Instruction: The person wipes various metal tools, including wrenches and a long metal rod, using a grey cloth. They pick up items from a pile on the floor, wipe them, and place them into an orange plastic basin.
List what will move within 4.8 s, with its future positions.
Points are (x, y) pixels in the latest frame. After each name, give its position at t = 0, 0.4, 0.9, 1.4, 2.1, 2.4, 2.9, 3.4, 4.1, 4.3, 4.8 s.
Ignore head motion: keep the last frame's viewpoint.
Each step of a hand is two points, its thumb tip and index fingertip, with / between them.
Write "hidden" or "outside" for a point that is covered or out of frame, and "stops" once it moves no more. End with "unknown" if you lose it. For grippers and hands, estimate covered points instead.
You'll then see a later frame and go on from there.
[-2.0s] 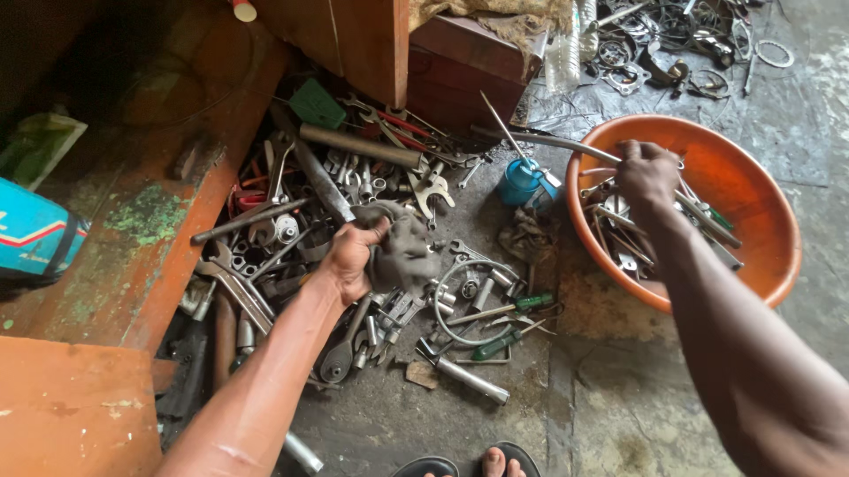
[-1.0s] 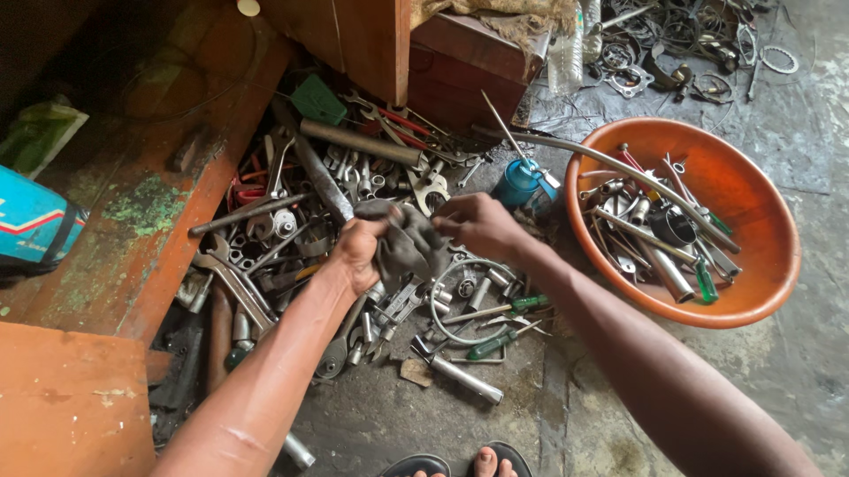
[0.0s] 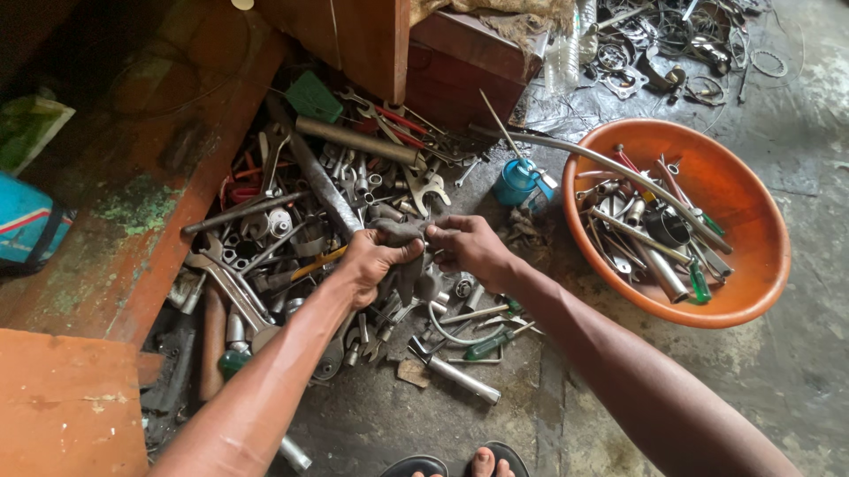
grey cloth: (406, 252) (404, 250) (344, 156) (351, 150) (351, 157) (340, 168) (381, 198) (425, 276) (398, 241) (393, 237) (381, 237)
short steel socket: hidden hidden hidden hidden (456, 182) (455, 188) (486, 153) hidden hidden hidden (351, 241)
left hand: (418, 243)/(417, 240) (409, 248)/(408, 240) (268, 156)/(353, 140) (332, 152)/(345, 133) (311, 126)/(334, 112) (304, 126)/(332, 121) (368, 155)/(403, 182) (385, 179)/(421, 195) (348, 171)/(376, 188) (339, 169)/(368, 183) (328, 183)/(348, 198)
right hand: (430, 230)/(424, 231) (433, 229)/(429, 228) (607, 179)/(601, 181) (547, 172)/(545, 171) (448, 191)/(448, 183) (451, 193)/(453, 189) (480, 167)/(482, 146) (435, 191)/(431, 208) (418, 210)/(406, 236) (408, 207)/(392, 236) (385, 232)/(382, 251)

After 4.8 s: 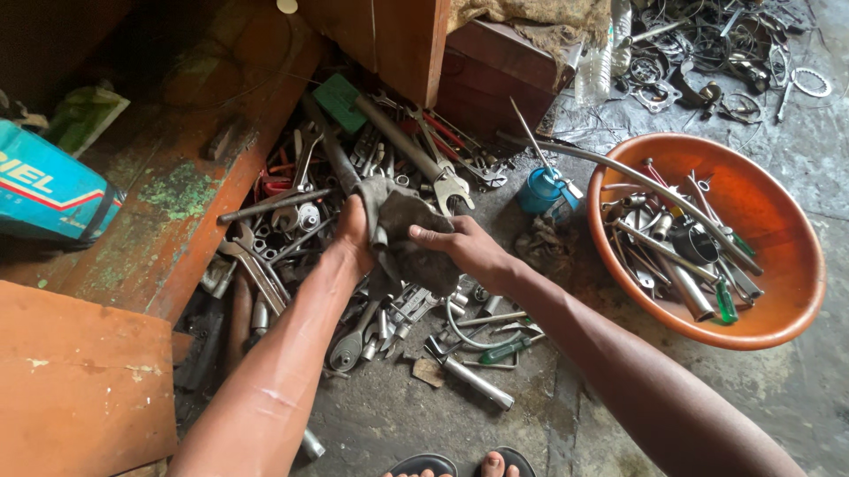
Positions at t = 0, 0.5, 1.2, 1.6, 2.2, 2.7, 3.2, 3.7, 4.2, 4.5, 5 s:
grey cloth: (409, 236) (403, 235) (393, 204) (402, 237) (417, 210) (409, 191) (427, 212) (448, 189) (445, 186) (429, 202) (434, 211)
left hand: (363, 181)/(380, 197) (350, 178)/(364, 190) (359, 155)/(362, 179) (378, 160)/(376, 169) (385, 164)/(415, 160) (399, 180)/(420, 185) (399, 159)/(428, 167) (427, 187)/(442, 177) (418, 172)/(441, 185) (418, 179)/(434, 188) (432, 203)/(445, 215)
right hand: (414, 230)/(409, 249) (418, 211)/(402, 253) (430, 214)/(428, 247) (414, 239)/(423, 260) (425, 274)/(421, 268) (441, 259)/(457, 248) (430, 270)/(427, 268) (449, 231)/(451, 236) (449, 236)/(463, 231) (435, 247)/(427, 254) (435, 248)/(425, 249)

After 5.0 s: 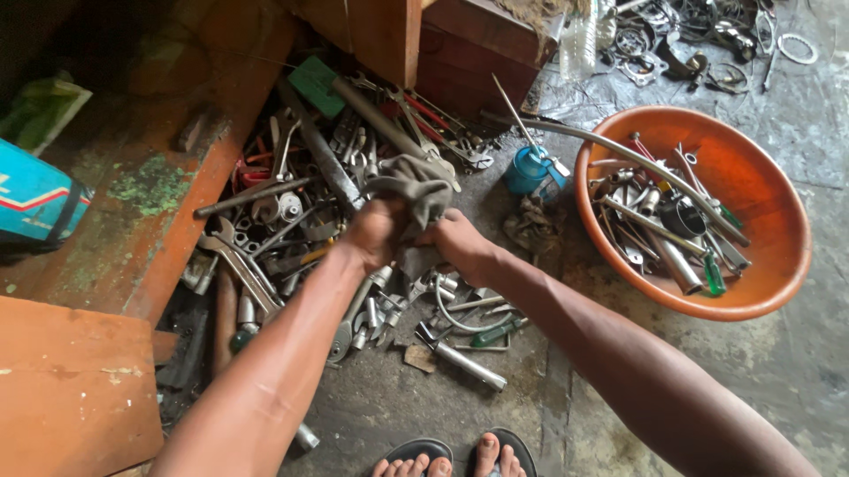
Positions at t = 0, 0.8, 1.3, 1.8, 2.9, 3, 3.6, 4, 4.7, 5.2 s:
grey cloth: (414, 196) (412, 206) (408, 218) (423, 205) (375, 210) (374, 216) (415, 243) (427, 219) (366, 192) (384, 165)
short steel socket: hidden hidden (393, 181) (415, 177) hidden hidden (443, 193) (463, 166) hidden hidden
left hand: (411, 188)/(425, 200) (403, 196)/(415, 199) (399, 187)/(405, 199) (416, 199)/(419, 192) (356, 180)/(375, 184) (357, 181)/(377, 192) (429, 201)/(436, 228) (434, 203)/(438, 217) (341, 166)/(378, 176) (353, 141)/(386, 148)
right hand: (417, 235)/(407, 236) (418, 254)/(410, 255) (417, 248)/(406, 248) (425, 234)/(411, 233) (399, 241)/(409, 239) (417, 228)/(411, 224) (439, 190)/(428, 193) (468, 163)/(454, 165) (636, 157)/(628, 155) (507, 258)/(489, 255)

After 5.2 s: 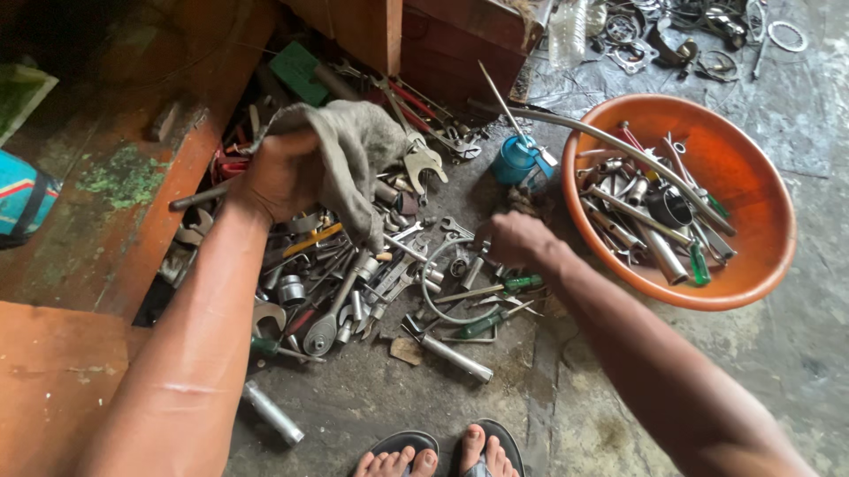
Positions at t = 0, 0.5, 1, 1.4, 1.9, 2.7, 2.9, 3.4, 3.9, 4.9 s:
grey cloth: (353, 156) (344, 167) (371, 207) (357, 208) (378, 222) (375, 227) (349, 211) (356, 207) (374, 199) (326, 168)
long steel socket: (474, 270) (467, 274) (433, 176) (427, 212) (414, 215) (394, 190) (414, 189) (397, 216) (407, 207) hidden
left hand: (318, 131)/(356, 138) (269, 108)/(339, 111) (347, 140)/(378, 170) (340, 171)/(366, 182) (368, 189)/(377, 190) (366, 178)/(376, 184) (311, 171)/(340, 165) (324, 157)/(352, 158) (359, 159)/(385, 158) (227, 122)/(319, 120)
right hand: (488, 250)/(470, 246) (487, 268)/(470, 264) (429, 186)/(433, 186) (433, 211)/(428, 211) (416, 225)/(420, 215) (416, 199)/(408, 180) (440, 193)/(435, 171) (416, 217)/(415, 202) (428, 183)/(437, 229) (569, 152)/(555, 169)

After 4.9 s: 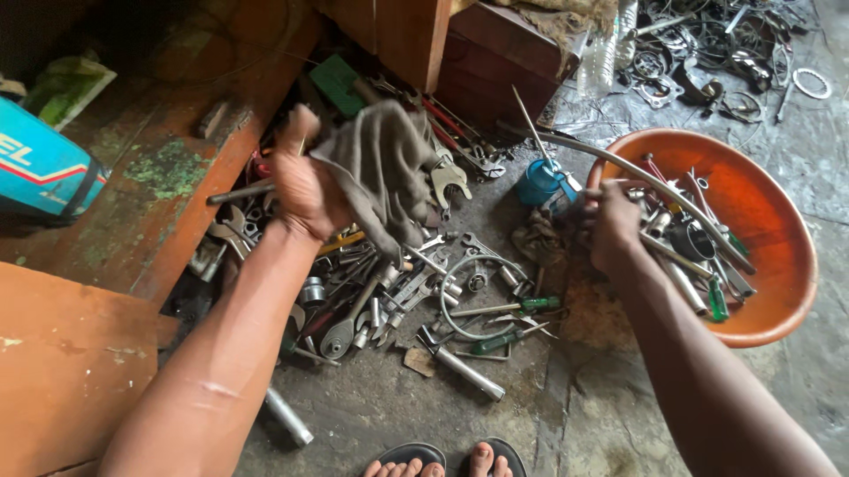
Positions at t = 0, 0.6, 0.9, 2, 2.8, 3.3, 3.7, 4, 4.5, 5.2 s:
grey cloth: (382, 170) (384, 233) (389, 164) (417, 219) (429, 208) (427, 226) (440, 215) (434, 207) (433, 205) (418, 197)
slim steel socket: (509, 278) (515, 273) (508, 272) (460, 220) (480, 238) (480, 238) (489, 243) (480, 239) (484, 237) (468, 217)
left hand: (299, 119)/(382, 124) (338, 171)/(392, 183) (345, 156)/(385, 162) (418, 212)/(428, 206) (435, 205)/(437, 202) (427, 206)/(432, 201) (427, 218)/(436, 208) (431, 205)/(441, 206) (432, 203)/(440, 194) (420, 219)/(430, 199)
right hand: (607, 178)/(591, 194) (517, 282)/(518, 277) (508, 280)/(517, 278) (454, 225)/(463, 213) (478, 245)/(484, 247) (481, 247)/(484, 246) (482, 246)/(486, 243) (475, 241)/(479, 238) (478, 238)/(480, 238) (465, 222)/(460, 208)

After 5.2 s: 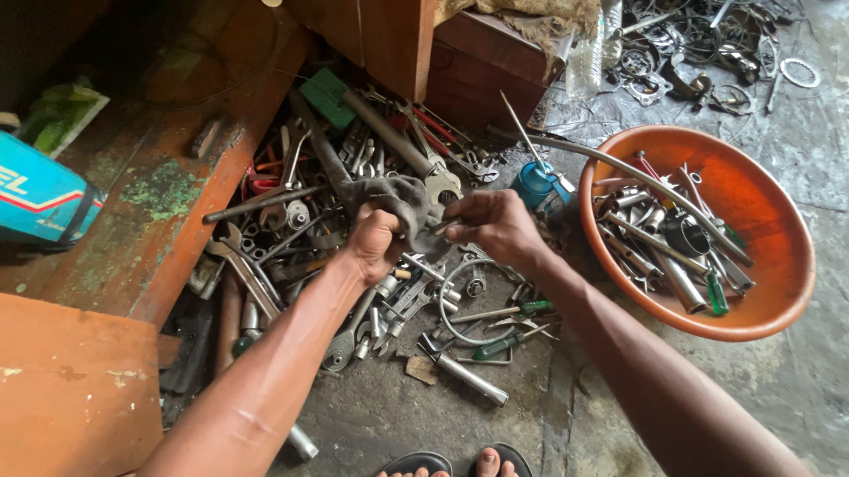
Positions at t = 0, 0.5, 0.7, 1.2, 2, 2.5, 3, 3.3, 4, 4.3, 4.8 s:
grey cloth: (402, 207) (418, 207) (403, 212) (398, 197) (412, 197) (392, 240) (439, 240) (429, 188) (421, 215) (423, 217) (427, 235)
slim steel socket: (446, 225) (449, 219) (477, 202) (449, 224) (437, 222) hidden hidden hidden hidden hidden hidden
small steel socket: (517, 291) (517, 291) (517, 291) (517, 291) (517, 291) (517, 291) (517, 291) (517, 291) (508, 260) (507, 238) (434, 204)
left hand: (406, 228)/(415, 208) (410, 225)/(418, 203) (392, 213)/(401, 197) (359, 195)/(391, 178) (403, 219)/(408, 195) (404, 231)/(402, 223) (435, 204)/(420, 206) (397, 174)/(401, 175) (402, 186)/(414, 184) (399, 196)/(412, 175) (431, 174)/(430, 184)
right hand: (450, 229)/(445, 215) (456, 205)/(447, 217) (470, 209)/(467, 202) (439, 241)/(432, 214) (440, 221)/(438, 226) (540, 182)/(536, 187) (536, 224)/(531, 216) (486, 248)/(473, 244) (503, 253)/(507, 255) (500, 243)/(502, 240) (432, 212)/(439, 213)

